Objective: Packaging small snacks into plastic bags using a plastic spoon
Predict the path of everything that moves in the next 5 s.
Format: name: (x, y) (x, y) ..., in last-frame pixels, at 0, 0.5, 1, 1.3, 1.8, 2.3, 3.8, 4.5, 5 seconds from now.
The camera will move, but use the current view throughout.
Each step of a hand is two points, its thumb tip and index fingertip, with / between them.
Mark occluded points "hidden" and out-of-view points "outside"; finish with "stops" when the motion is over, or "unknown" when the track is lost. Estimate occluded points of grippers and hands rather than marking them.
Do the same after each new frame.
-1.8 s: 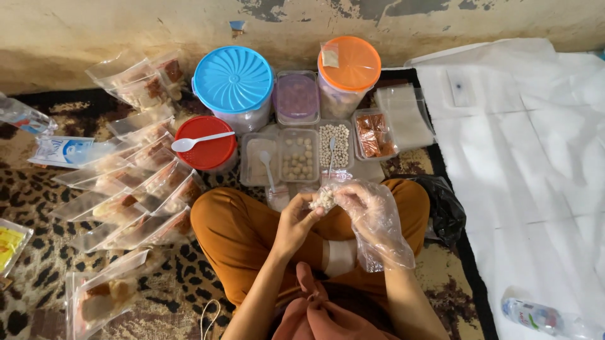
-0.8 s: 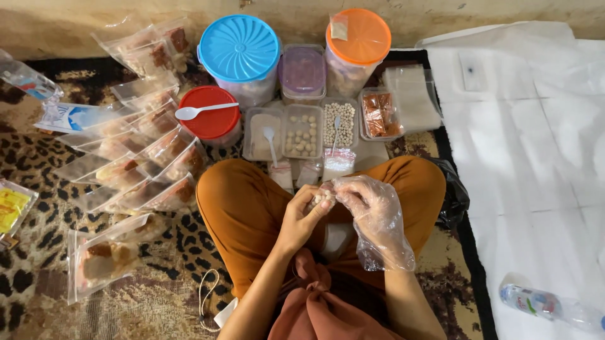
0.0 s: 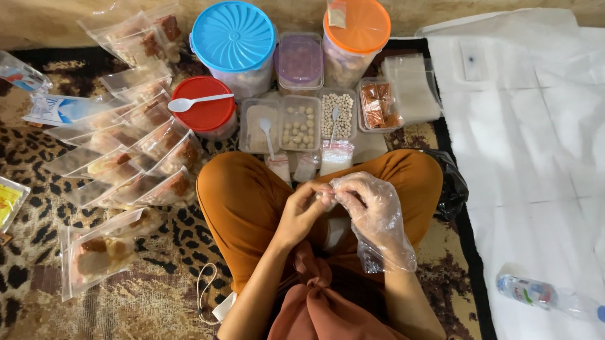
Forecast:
small clear zip bag of white snacks: (327, 198) (336, 188) (325, 151) (322, 143) (316, 137) (311, 134) (304, 132) (302, 138) (288, 109)
small white plastic spoon: (334, 125) (334, 125) (334, 125) (334, 125) (334, 125) (334, 125) (343, 98) (338, 98) (357, 97)
left hand: (330, 197)/(331, 193) (334, 180)/(333, 184) (325, 155)/(328, 157) (324, 151)/(325, 149) (321, 143)/(318, 135) (328, 149)/(311, 123) (299, 114)/(313, 117) (310, 131)/(320, 134) (291, 106)/(288, 98)
right hand: (334, 190)/(335, 193) (339, 171)/(340, 173) (333, 136)/(333, 138) (331, 127)/(331, 130) (326, 127)/(328, 130) (320, 126)/(322, 127) (362, 74)/(370, 76) (350, 58)/(340, 77) (357, 95)/(357, 89)

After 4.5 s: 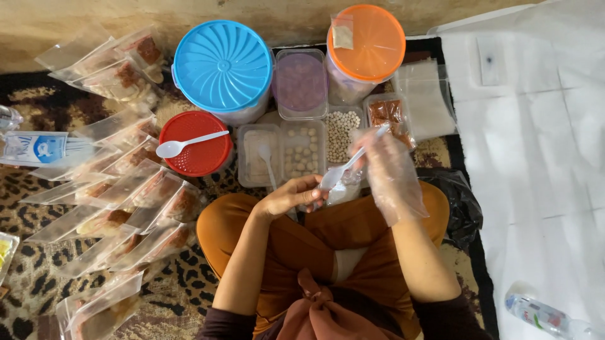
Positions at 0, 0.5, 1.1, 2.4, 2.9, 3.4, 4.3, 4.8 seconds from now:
small clear zip bag of white snacks: (311, 197) (293, 159) (297, 152) (300, 154) stops
small white plastic spoon: (352, 161) (367, 127) (355, 134) (355, 143) (352, 147) (362, 138) (363, 135) (363, 148)
left hand: (320, 193)/(330, 188) (296, 158)/(293, 144) (302, 156)/(297, 141) (304, 156)/(300, 142) stops
right hand: (369, 134)/(357, 151) (369, 133)/(369, 126) (351, 134)/(351, 130) (362, 139)/(360, 134) (360, 147)/(356, 144) (356, 129)/(361, 130) (362, 135)/(356, 131) (368, 144)/(362, 141)

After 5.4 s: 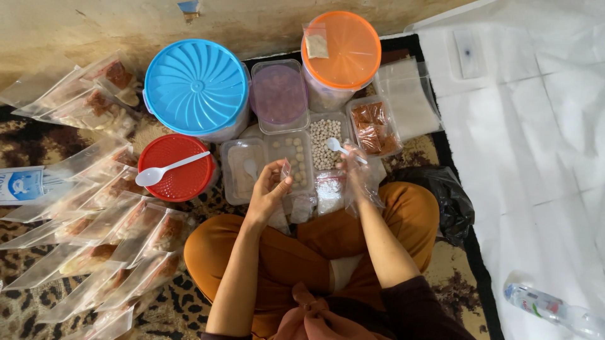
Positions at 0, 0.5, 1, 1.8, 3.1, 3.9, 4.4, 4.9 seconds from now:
small clear zip bag of white snacks: (285, 172) (285, 172) (285, 173) (292, 183) (284, 175) (288, 180) (281, 173) (289, 176)
small white plastic spoon: (344, 150) (341, 153) (342, 153) (328, 179) (344, 151) (320, 176) (343, 137) (327, 144)
left hand: (291, 178)/(285, 162) (291, 178)/(285, 162) (293, 179)/(285, 162) (306, 192)/(293, 169) (298, 180)/(284, 162) (304, 186)/(289, 164) (293, 178)/(280, 161) (304, 185)/(288, 161)
right hand: (348, 149)/(346, 145) (353, 155)/(347, 148) (355, 153)/(350, 149) (331, 177)/(323, 182) (352, 148)/(348, 144) (314, 177)/(312, 178) (340, 150)/(334, 138) (319, 177)/(317, 163)

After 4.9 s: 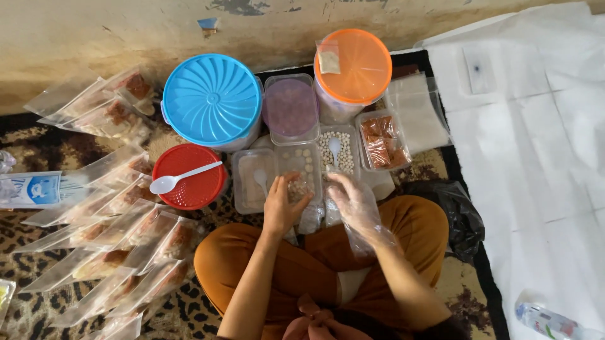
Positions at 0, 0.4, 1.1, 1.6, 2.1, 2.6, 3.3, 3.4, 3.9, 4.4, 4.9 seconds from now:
small clear zip bag of white snacks: (299, 188) (304, 190) (302, 196) (304, 192) (309, 197) (337, 200) (343, 190) (342, 190) (342, 188) (340, 186) (327, 203)
left hand: (313, 197)/(299, 173) (311, 194)/(304, 182) (317, 203)/(311, 197) (308, 199)/(310, 188) (308, 196)/(308, 193) (334, 193)/(335, 194) (343, 182)/(340, 182) (344, 181)/(341, 182) (340, 179)/(338, 181) (344, 198)/(339, 191) (333, 222)/(323, 210)
right hand: (329, 190)/(327, 176) (312, 187)/(314, 185) (307, 187)/(307, 192) (310, 187)/(309, 185) (312, 197)/(315, 190) (344, 195)/(345, 192) (349, 180)/(348, 183) (345, 182)/(344, 184) (346, 178)/(342, 183) (347, 178)/(347, 178) (334, 200)/(335, 199)

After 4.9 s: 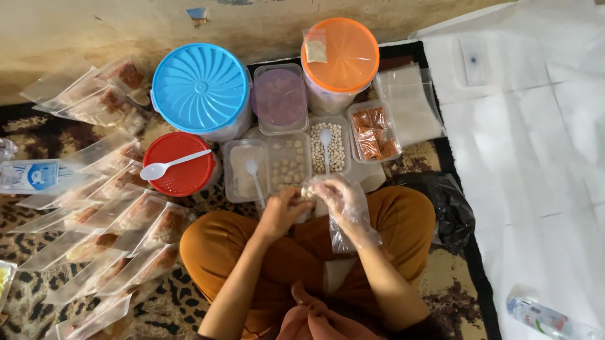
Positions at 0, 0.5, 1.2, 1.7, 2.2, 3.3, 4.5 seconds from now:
small clear zip bag of white snacks: (310, 190) (285, 174) (277, 183) (277, 181) (279, 184) (280, 190) (283, 188)
left hand: (317, 209)/(308, 197) (292, 187)/(284, 183) (275, 172)/(274, 172) (271, 169)/(271, 171) (280, 174)/(280, 172) (280, 175)/(281, 177) (283, 174)/(281, 179)
right hand: (314, 185)/(316, 185) (292, 167)/(296, 162) (277, 167)/(280, 167) (280, 173)/(284, 171) (278, 175)/(281, 179) (278, 180)/(283, 180) (292, 177)/(291, 178)

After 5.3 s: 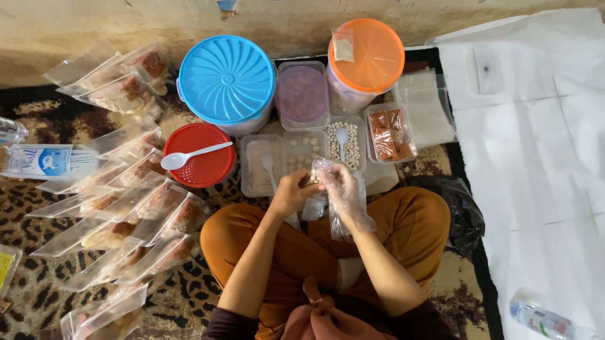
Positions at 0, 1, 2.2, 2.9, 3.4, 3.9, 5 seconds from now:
small clear zip bag of white snacks: (319, 173) (319, 178) (346, 42) stops
clear rectangular plastic lid: (303, 95) (303, 95) (303, 95) (303, 95) (328, 126) (353, 143) (347, 142)
left hand: (323, 189)/(314, 184) (330, 194)/(318, 185) (310, 165)/(308, 163) (309, 165)/(308, 164) (307, 167)/(305, 166) (308, 172)/(307, 170) (310, 172)/(308, 170)
right hand: (320, 171)/(324, 172) (322, 178)/(323, 173) (344, 42)/(356, 30) (328, 121)/(339, 111) (354, 150)/(361, 147) (370, 163)/(379, 155) (343, 190)/(347, 190)

